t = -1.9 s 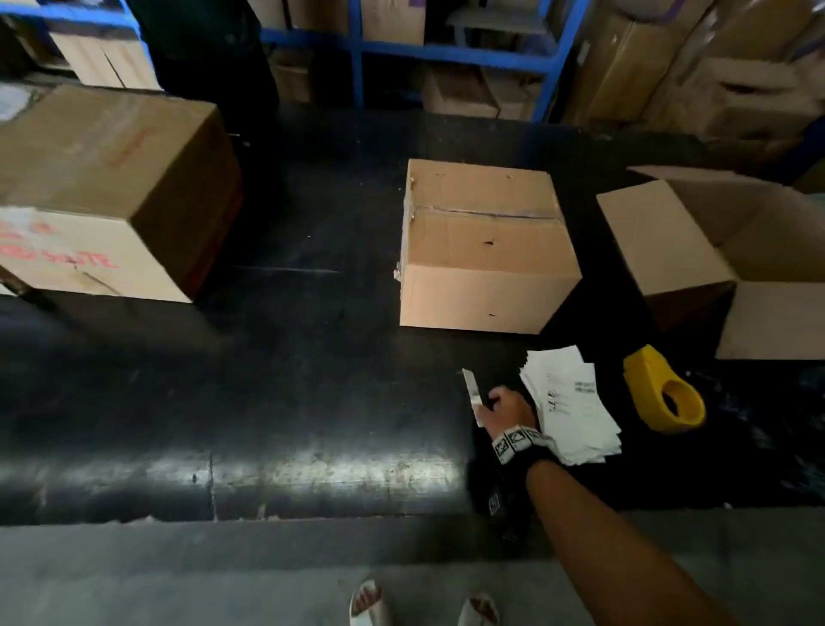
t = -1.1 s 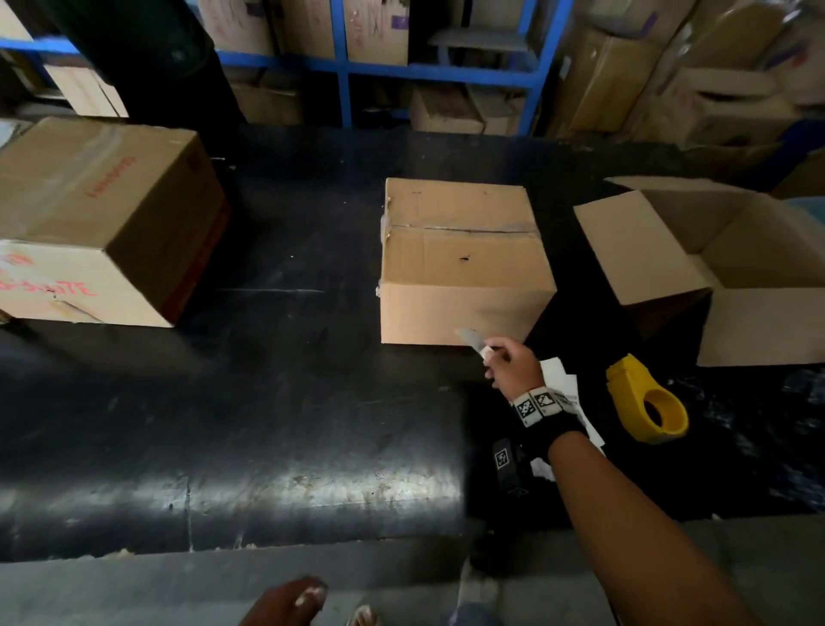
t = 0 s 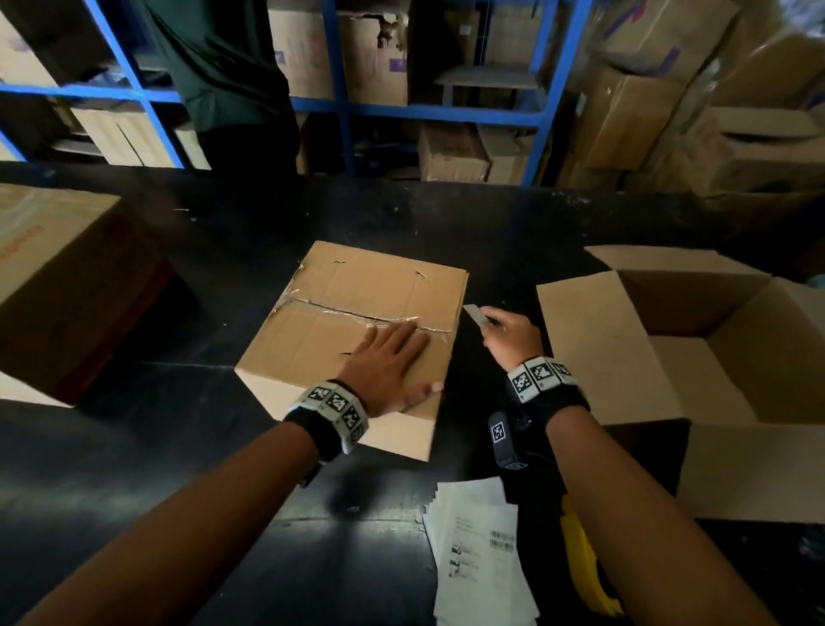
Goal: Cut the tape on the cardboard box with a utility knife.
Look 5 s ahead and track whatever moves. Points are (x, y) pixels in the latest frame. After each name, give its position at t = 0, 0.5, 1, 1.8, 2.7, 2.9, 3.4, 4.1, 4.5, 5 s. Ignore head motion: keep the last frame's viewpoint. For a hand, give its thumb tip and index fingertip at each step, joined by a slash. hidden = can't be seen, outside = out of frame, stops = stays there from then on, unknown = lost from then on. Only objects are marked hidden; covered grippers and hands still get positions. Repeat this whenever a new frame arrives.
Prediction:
small utility knife: (478, 318) (467, 321) (462, 326) (448, 347) (444, 317) (439, 319) (448, 318) (449, 325) (454, 352) (462, 383)
brown cardboard box with white label: (361, 338) (353, 342) (354, 341) (355, 341) (369, 331) (369, 335) (360, 326) (398, 332) (403, 334) (406, 325)
left hand: (440, 382)/(427, 331) (444, 361)/(432, 322) (434, 351)/(433, 319) (427, 345)/(430, 317) (384, 386)/(388, 333) (327, 395)/(345, 341) (422, 387)/(407, 343) (425, 383)/(399, 346) (388, 383)/(398, 341) (405, 381)/(406, 332)
right hand: (486, 323)/(479, 308) (472, 324)/(466, 316) (465, 329)/(462, 327) (451, 355)/(447, 351) (455, 325)/(443, 311) (451, 329)/(439, 316) (459, 327)/(449, 310) (461, 334)/(451, 316) (462, 363)/(460, 340) (468, 396)/(466, 376)

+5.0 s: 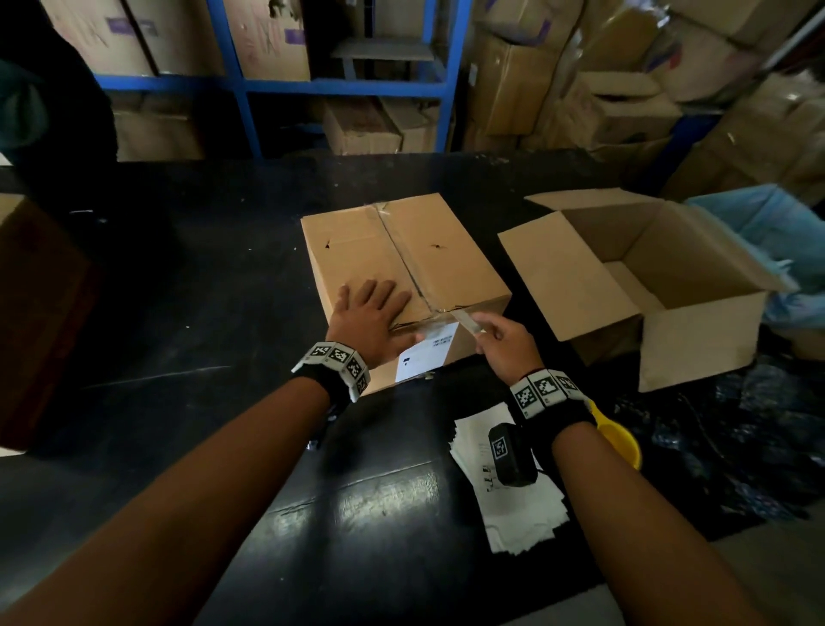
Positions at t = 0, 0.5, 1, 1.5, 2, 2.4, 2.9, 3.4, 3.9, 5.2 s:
small utility knife: (469, 324) (461, 320) (451, 317) (441, 320) (430, 322) (430, 323) (454, 271) (429, 253) (410, 259) (310, 264)
brown cardboard box with white label: (404, 284) (403, 284) (401, 285) (401, 284) (400, 284) (401, 285) (391, 300) (345, 304) (313, 321) (283, 331)
left hand: (420, 332)/(407, 290) (416, 330)/(406, 289) (415, 326)/(405, 290) (414, 321)/(407, 289) (405, 314)/(405, 289) (402, 311)/(406, 288) (372, 351)/(375, 312) (457, 347)/(417, 308) (288, 383)/(302, 344) (250, 312)/(208, 286)
right hand: (478, 333)/(470, 318) (467, 325)/(462, 322) (459, 323)/(451, 317) (449, 326)/(442, 318) (440, 334)/(434, 324) (439, 336)/(430, 330) (467, 279)/(458, 270) (442, 263)/(430, 253) (424, 264)/(408, 255) (322, 270)/(309, 259)

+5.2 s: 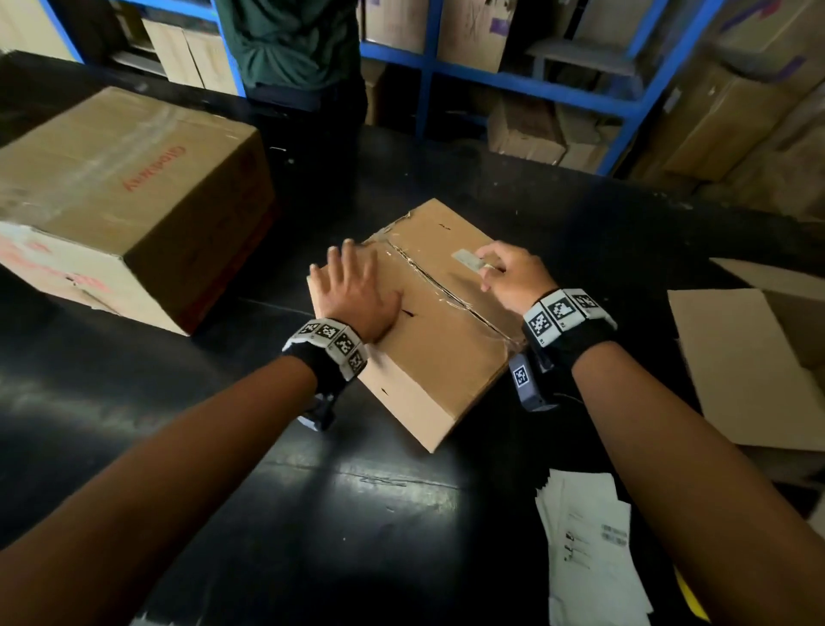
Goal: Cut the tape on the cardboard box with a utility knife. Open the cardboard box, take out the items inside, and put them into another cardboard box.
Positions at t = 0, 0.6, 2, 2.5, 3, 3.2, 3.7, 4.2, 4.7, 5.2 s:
small utility knife: (472, 262) (488, 243) (472, 251) (484, 294) (503, 343) (503, 343) (509, 376) (562, 381) (539, 451) (491, 478)
brown cardboard box with white label: (421, 316) (475, 339) (471, 336) (469, 338) (472, 340) (475, 345) (490, 352) (490, 353) (485, 332) (476, 322)
left hand: (401, 289)/(373, 251) (446, 279)/(436, 246) (461, 273)/(459, 246) (461, 275)/(459, 245) (470, 293)/(465, 268) (481, 359)/(473, 321) (483, 377)/(479, 341) (483, 373)/(478, 339) (496, 359)/(488, 326) (462, 340)/(471, 311)
right hand: (482, 272)/(472, 257) (497, 246)/(486, 234) (476, 258)/(472, 264) (488, 295)/(486, 302) (515, 345)/(504, 343) (518, 347)/(504, 351) (517, 384)/(511, 383) (591, 392)/(568, 381) (555, 474)/(545, 458) (510, 474)/(506, 482)

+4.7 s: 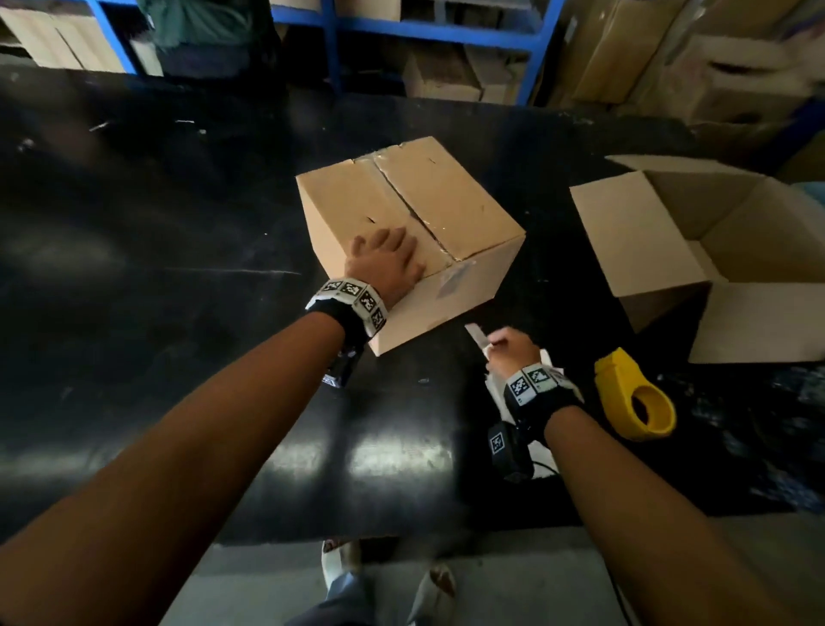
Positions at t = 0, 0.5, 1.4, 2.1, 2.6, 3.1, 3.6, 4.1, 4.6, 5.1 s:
small utility knife: (480, 339) (447, 378) (447, 378) (447, 378) (447, 378) (447, 378) hidden hidden hidden hidden
brown cardboard box with white label: (410, 239) (395, 230) (403, 239) (424, 240) (432, 259) (416, 291) (422, 271) (426, 249) (413, 246) (414, 246)
left hand: (423, 259)/(413, 235) (391, 250)/(396, 225) (420, 251)/(390, 246) (390, 232)/(363, 215) (365, 207)/(372, 198) (370, 305)/(366, 291) (374, 273)/(350, 245) (389, 272)/(372, 251) (390, 280)/(381, 246) (421, 257)/(415, 242)
right hand: (493, 351)/(484, 342) (460, 367)/(459, 375) (452, 235)/(448, 222) (444, 234)/(450, 220) (483, 211)/(474, 195) (477, 340)/(470, 318) (465, 226)/(450, 205) (471, 138)/(467, 129) (457, 201)/(458, 170) (453, 249)/(445, 223)

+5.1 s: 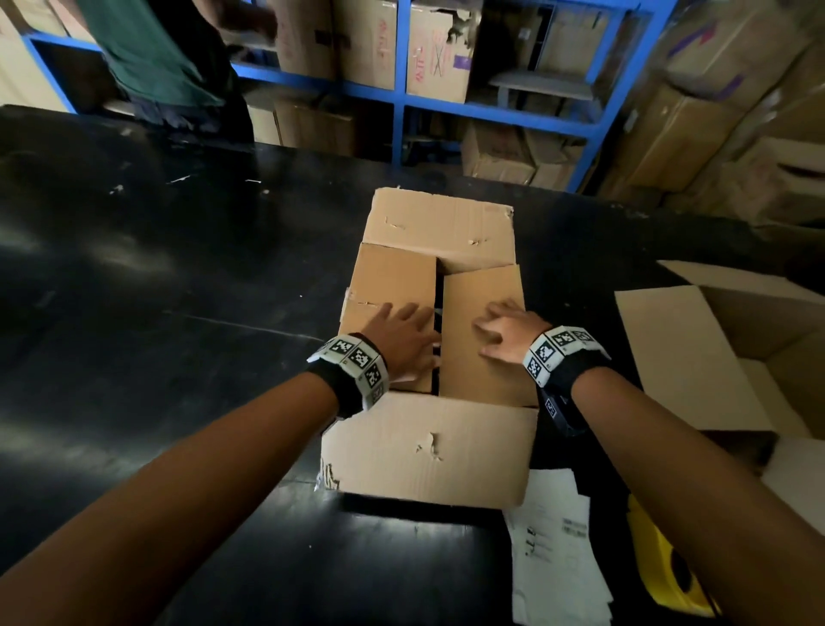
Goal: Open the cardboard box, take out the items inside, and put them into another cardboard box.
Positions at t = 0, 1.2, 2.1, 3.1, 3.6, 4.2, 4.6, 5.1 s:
brown cardboard box with white label: (436, 346) (433, 362) (444, 356) (430, 337) stops
white and green package: hidden (395, 346) (395, 346) (394, 330) (404, 322) (433, 283) (498, 335) (734, 410)
white and green package: hidden (465, 347) (465, 347) (454, 332) (459, 320) (514, 292) (602, 347) outside
left hand: (442, 358)/(440, 337) (413, 392)/(383, 342) (442, 275)/(418, 248) (408, 337)/(388, 318) (417, 326)/(403, 312) (438, 283)/(427, 248) (496, 327)/(486, 277) (710, 391)/(694, 339)
right hand: (479, 348)/(475, 318) (544, 304)/(531, 273) (524, 300)/(536, 269) (439, 337)/(460, 322) (449, 319)/(462, 303) (497, 279)/(517, 253) (574, 326)/(598, 289) outside

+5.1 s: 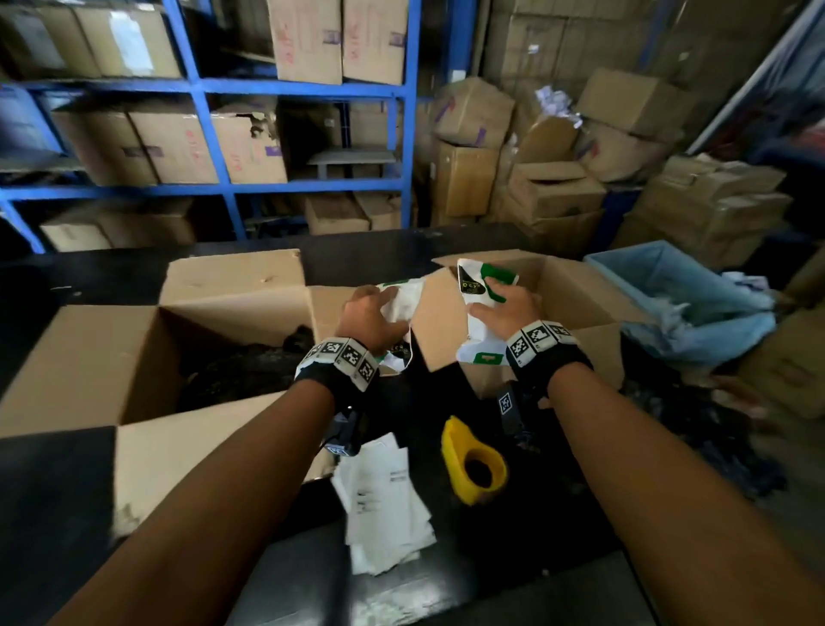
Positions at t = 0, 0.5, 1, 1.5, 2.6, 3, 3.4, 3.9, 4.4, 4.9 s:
white and green package: (397, 321) (532, 290) (505, 268) (493, 298) (502, 323) stops
white and green package: (483, 311) (597, 275) (548, 271) (521, 303) (542, 313) stops
black bubble wrap: (690, 432) (690, 432) (690, 432) (690, 432) (690, 432) (690, 432) (690, 432) (701, 434) (704, 430) (777, 423)
left hand: (405, 320)/(393, 292) (524, 292)/(503, 272) (500, 274)/(484, 260) (495, 302)/(481, 300) (535, 242)/(522, 249) (612, 275)/(598, 276) (670, 410)/(617, 391) (652, 474)/(601, 430) (605, 449)/(590, 419) (636, 415)/(625, 387)
right hand: (472, 308)/(488, 288) (574, 275)/(576, 257) (532, 274)/(533, 262) (508, 305)/(502, 298) (566, 243)/(558, 244) (631, 278)/(623, 276) (684, 392)/(661, 362) (648, 444)/(627, 403) (650, 419)/(639, 403) (684, 388)/(673, 359)

